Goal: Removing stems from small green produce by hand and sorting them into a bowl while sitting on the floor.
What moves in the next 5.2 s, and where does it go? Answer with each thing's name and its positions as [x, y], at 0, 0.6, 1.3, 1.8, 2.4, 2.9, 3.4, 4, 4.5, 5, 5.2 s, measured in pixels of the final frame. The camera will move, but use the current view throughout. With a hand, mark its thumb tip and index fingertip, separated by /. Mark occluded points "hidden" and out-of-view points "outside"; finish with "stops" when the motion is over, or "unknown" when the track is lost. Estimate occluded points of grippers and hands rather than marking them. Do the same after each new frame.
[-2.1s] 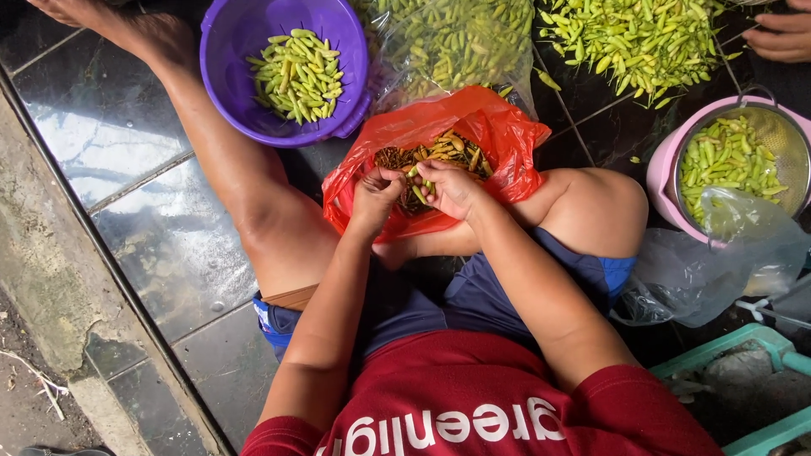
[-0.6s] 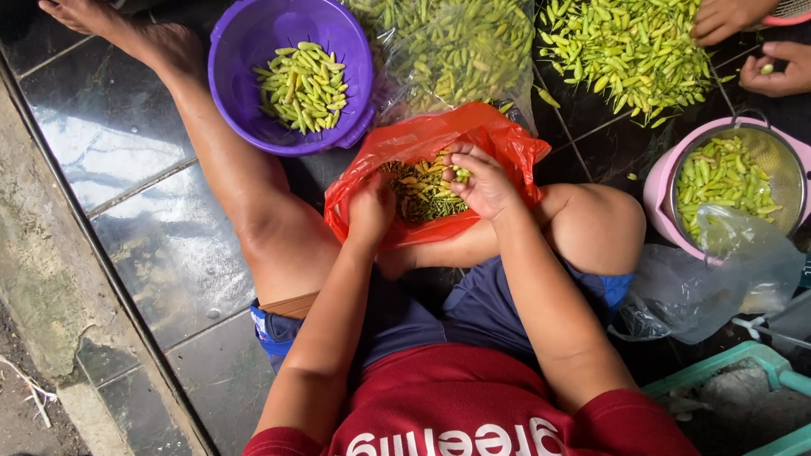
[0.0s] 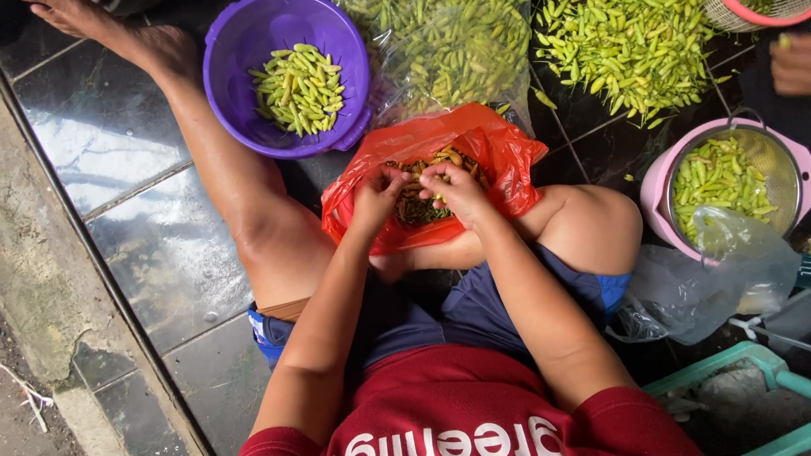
handful of small green chilies: [432, 191] [425, 195] [457, 169] [440, 182] [449, 177] [452, 180] [437, 198] [431, 194] [444, 181] [447, 185] [449, 187]
left hand: [407, 177]/[402, 179] [402, 180]/[404, 188] [411, 199]/[412, 193] [417, 191]/[410, 189] [413, 191]/[411, 188] [417, 196]/[410, 190] [400, 172]/[400, 178] [409, 175]/[410, 178] [420, 179]/[421, 170] [421, 184]/[415, 176] [416, 179]/[412, 171]
right hand: [423, 178]/[426, 173] [421, 180]/[419, 179] [457, 149]/[459, 149] [426, 180]/[428, 174] [447, 155]/[445, 161] [457, 149]/[444, 162] [421, 179]/[424, 176] [419, 178]/[418, 175] [440, 163]/[438, 159] stops

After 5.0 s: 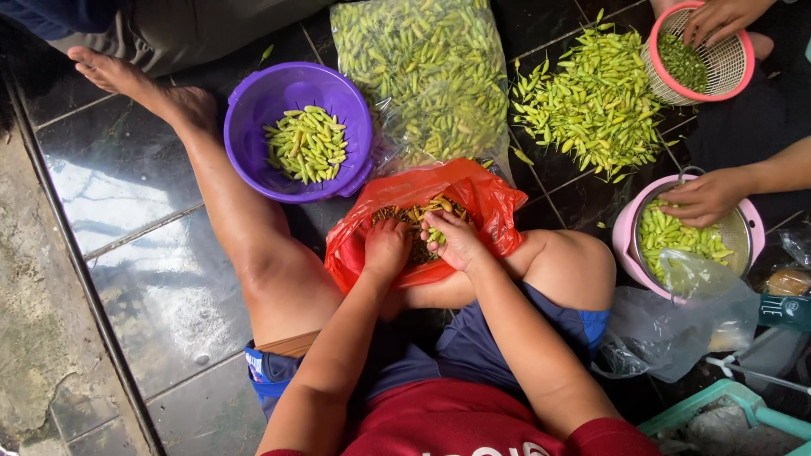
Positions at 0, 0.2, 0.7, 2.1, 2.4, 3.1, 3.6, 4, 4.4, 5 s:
red plastic bag: [424, 224] [424, 224] [424, 224] [424, 224] [424, 224] [421, 220] [421, 219] [430, 217] [437, 215] [447, 213]
handful of small green chilies: [435, 236] [436, 238] [423, 252] [415, 229] [413, 229] hidden hidden hidden hidden hidden
left hand: [409, 236]/[404, 229] [405, 231]/[402, 224] [402, 223]/[403, 224] [405, 225]/[407, 230] [402, 226]/[405, 231] [407, 191]/[397, 194] [415, 203]/[403, 213] [448, 243]/[460, 219] [432, 243]/[442, 226] [467, 287]/[472, 273]
right hand: [427, 212]/[429, 216] [424, 216]/[427, 217] [407, 233]/[411, 232] [422, 228]/[418, 222] [423, 225]/[417, 222] [440, 201]/[439, 198] [452, 215]/[438, 194] [485, 229]/[478, 227] [479, 221]/[483, 223] [466, 241]/[477, 227]

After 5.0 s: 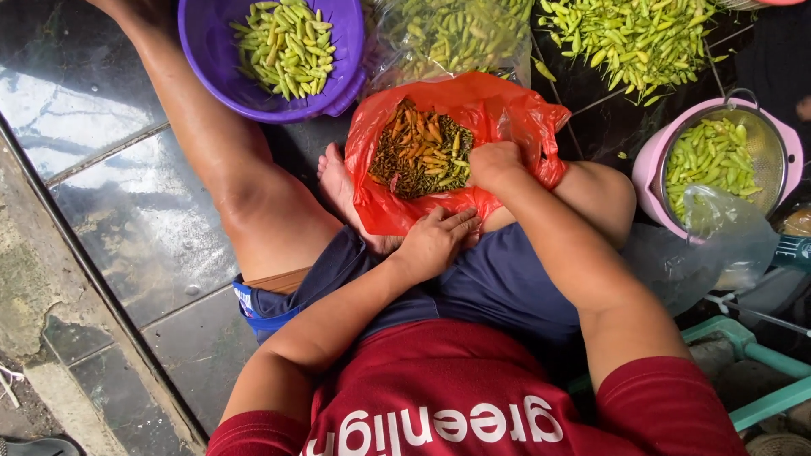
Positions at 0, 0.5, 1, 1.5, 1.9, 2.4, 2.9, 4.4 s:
red plastic bag: [451, 149] [453, 145] [445, 145] [434, 145] stops
handful of small green chilies: hidden hidden hidden hidden [423, 156] [425, 173] hidden hidden
left hand: [471, 235]/[478, 220] [467, 234]/[479, 221] [403, 160]/[389, 158] [396, 105]/[389, 112] [410, 155]/[410, 174] [404, 167]/[409, 176] [410, 165]/[421, 140] [401, 178]/[411, 154]
right hand: [471, 182]/[483, 167] [439, 162]/[449, 161] [441, 144]/[444, 146] [453, 102]/[454, 115] [421, 154]/[417, 146] [424, 154]/[420, 152] [431, 159]/[432, 136] [432, 169]/[428, 144]

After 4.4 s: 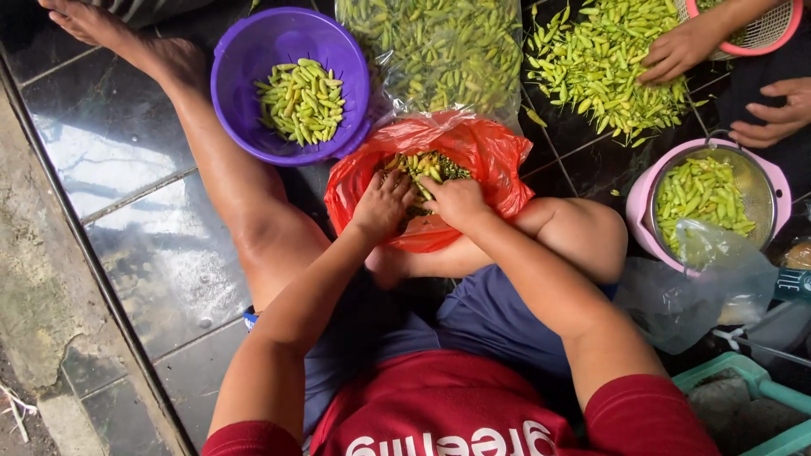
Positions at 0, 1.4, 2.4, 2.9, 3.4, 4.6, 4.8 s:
left hand: [400, 210]/[410, 188] [396, 211]/[397, 211] [406, 220]/[402, 216] [409, 221]/[406, 221] [413, 224]/[413, 224] [412, 209]/[401, 180] [414, 214]/[413, 215]
right hand: [429, 202]/[426, 179] [409, 211]/[410, 195] [426, 219]/[424, 215] [420, 205]/[420, 205] [419, 208]/[418, 210] [420, 198]/[419, 196] [423, 198]/[424, 198]

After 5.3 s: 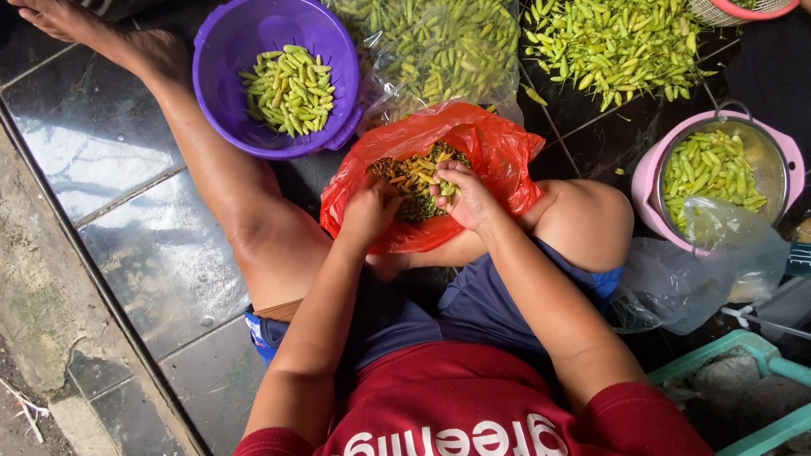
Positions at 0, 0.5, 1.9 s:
left hand: [399, 198]/[395, 194] [404, 192]/[399, 187] [424, 222]/[424, 220]
right hand: [438, 168]/[440, 166] [428, 182]/[429, 176] [449, 183]/[451, 180]

